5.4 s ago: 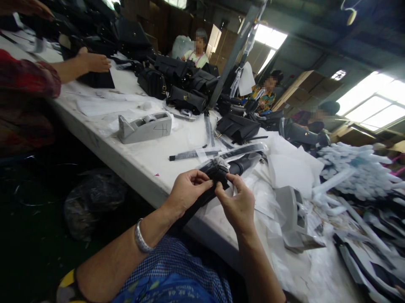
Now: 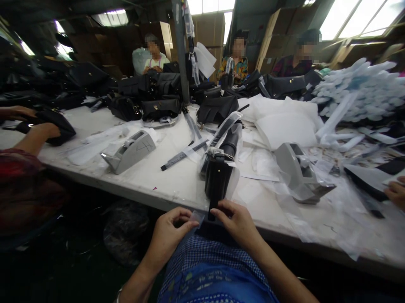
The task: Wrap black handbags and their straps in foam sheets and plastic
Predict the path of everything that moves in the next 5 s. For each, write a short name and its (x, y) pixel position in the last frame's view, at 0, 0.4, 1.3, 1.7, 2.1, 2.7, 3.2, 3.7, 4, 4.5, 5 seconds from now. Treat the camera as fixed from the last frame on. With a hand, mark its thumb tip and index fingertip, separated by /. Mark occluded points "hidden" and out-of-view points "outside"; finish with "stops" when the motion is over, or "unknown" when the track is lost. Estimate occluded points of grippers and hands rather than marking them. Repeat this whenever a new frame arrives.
black handbag with wrapped straps: (223, 164) (220, 165) (221, 163) (222, 165) (222, 165) (222, 165) (222, 165) (223, 167) (222, 168) (222, 161) (222, 154)
translucent plastic strap sleeve: (196, 221) (197, 231) (211, 232) (209, 228) (210, 233) (210, 232) (204, 236) (201, 238) (202, 241) (209, 223) (209, 205)
left hand: (197, 221)/(193, 219) (197, 232)/(194, 227) (204, 199)/(204, 196) (194, 219)/(198, 221) (206, 222)/(199, 219) (208, 242)/(195, 211) (206, 231)/(206, 231) (205, 234)/(202, 236) (207, 233)/(205, 232) (213, 197)/(212, 198) (204, 182)/(208, 179)
right hand: (213, 209)/(215, 213) (206, 213)/(206, 218) (216, 213)/(212, 207) (219, 218)/(216, 214) (215, 241)/(213, 233) (211, 239)/(210, 233) (222, 222)/(218, 218) (215, 210)/(215, 211) (214, 210)/(213, 211) (223, 196)/(218, 197) (215, 182)/(212, 186)

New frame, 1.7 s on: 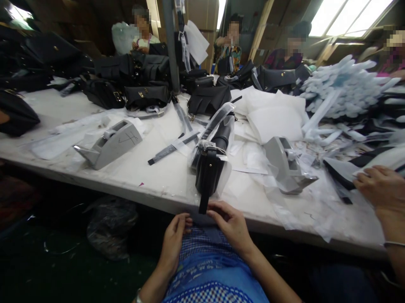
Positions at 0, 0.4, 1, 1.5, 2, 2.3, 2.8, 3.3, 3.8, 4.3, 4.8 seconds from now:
black handbag with wrapped straps: (213, 157) (213, 157) (213, 157) (213, 157) (214, 161) (214, 161) (214, 155) (214, 147) (209, 148) (209, 148) (213, 148)
translucent plastic strap sleeve: (199, 221) (200, 225) (201, 225) (195, 230) (191, 232) (193, 235) (200, 217) (200, 200) (197, 196) (195, 188) (197, 184)
left hand: (185, 213)/(188, 214) (196, 215)/(190, 212) (198, 236)/(185, 206) (197, 226)/(197, 225) (196, 229)/(193, 230) (197, 227)/(195, 226) (204, 192)/(204, 193) (195, 177)/(199, 173) (196, 185)/(194, 180) (196, 190)/(198, 183) (195, 193)/(199, 185)
right hand: (210, 212)/(207, 208) (206, 232)/(204, 225) (201, 233)/(200, 227) (213, 216)/(209, 212) (206, 205)/(206, 206) (205, 205)/(204, 206) (215, 191)/(209, 191) (206, 177)/(204, 180) (201, 169)/(200, 177) (199, 170)/(197, 179) (198, 178)/(200, 186)

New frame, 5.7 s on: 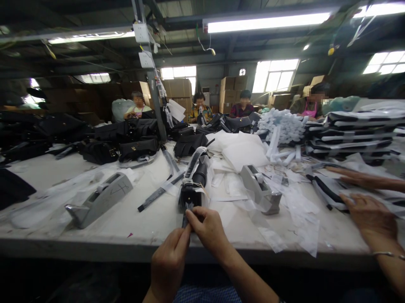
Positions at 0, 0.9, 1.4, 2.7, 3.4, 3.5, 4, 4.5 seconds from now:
left hand: (185, 236)/(191, 227) (192, 229)/(189, 226) (192, 229)/(188, 227) (189, 230)/(190, 224) (189, 226)/(193, 235) (188, 226)/(192, 236) (188, 226)/(192, 239) (187, 226)/(189, 246)
right hand: (188, 212)/(192, 225) (211, 204)/(208, 209) (272, 175)/(266, 186) (188, 215)/(192, 227) (191, 220)/(190, 229) (190, 219)/(188, 227) (184, 225)/(181, 225) (183, 218)/(178, 222)

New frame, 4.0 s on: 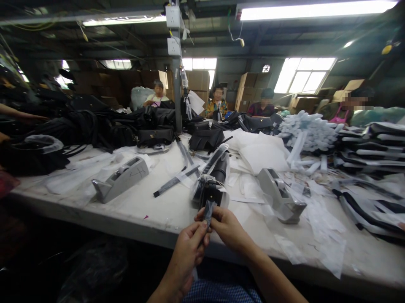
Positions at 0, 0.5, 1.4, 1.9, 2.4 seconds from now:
black handbag with wrapped straps: (214, 180) (213, 181) (211, 189) (222, 192) (201, 202)
translucent plastic strap sleeve: (206, 219) (209, 215) (209, 228) (232, 224) hidden
left hand: (208, 220)/(209, 233) (207, 220)/(206, 239) (202, 217)/(205, 228) (211, 175)/(212, 171) (238, 225)/(220, 201)
right hand: (202, 218)/(199, 217) (205, 211)/(196, 214) (217, 155)/(223, 163) (234, 175)/(218, 180) (202, 161)/(204, 163)

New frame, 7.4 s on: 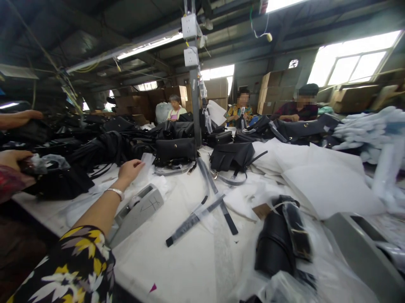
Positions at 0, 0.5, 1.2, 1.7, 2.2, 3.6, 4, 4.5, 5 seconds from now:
black handbag with wrapped straps: (278, 261) (278, 261) (278, 261) (265, 275) (276, 300) (278, 300) (280, 302) outside (275, 299)
translucent plastic strap sleeve: (145, 166) (191, 247) outside outside outside outside outside outside outside
left hand: (146, 163)/(143, 165) (198, 227)/(195, 227) outside outside outside outside outside outside outside

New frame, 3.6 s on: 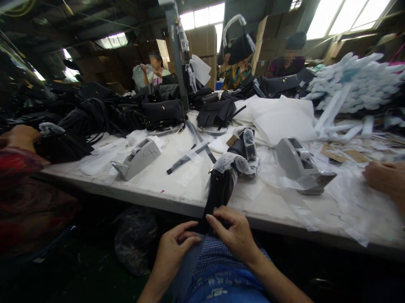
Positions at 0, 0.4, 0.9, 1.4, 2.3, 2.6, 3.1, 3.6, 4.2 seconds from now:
translucent plastic strap sleeve: (189, 261) (192, 258) (190, 257) (191, 253) (202, 232) (202, 214) (207, 209) (206, 206) (208, 195)
left hand: (198, 237)/(197, 223) (198, 239)/(198, 224) (194, 240)/(194, 222) (194, 236)/(194, 217) (207, 209)/(199, 193) (213, 187)/(207, 174) (208, 201)/(211, 201) (204, 196)/(206, 196) (206, 205)/(210, 197)
right hand: (210, 217)/(211, 226) (210, 217)/(212, 226) (208, 217)/(211, 228) (209, 216)/(212, 225) (217, 211)/(212, 208) (211, 200)/(211, 206) (212, 192)/(213, 203) (212, 189)/(212, 198) (211, 185)/(218, 204)

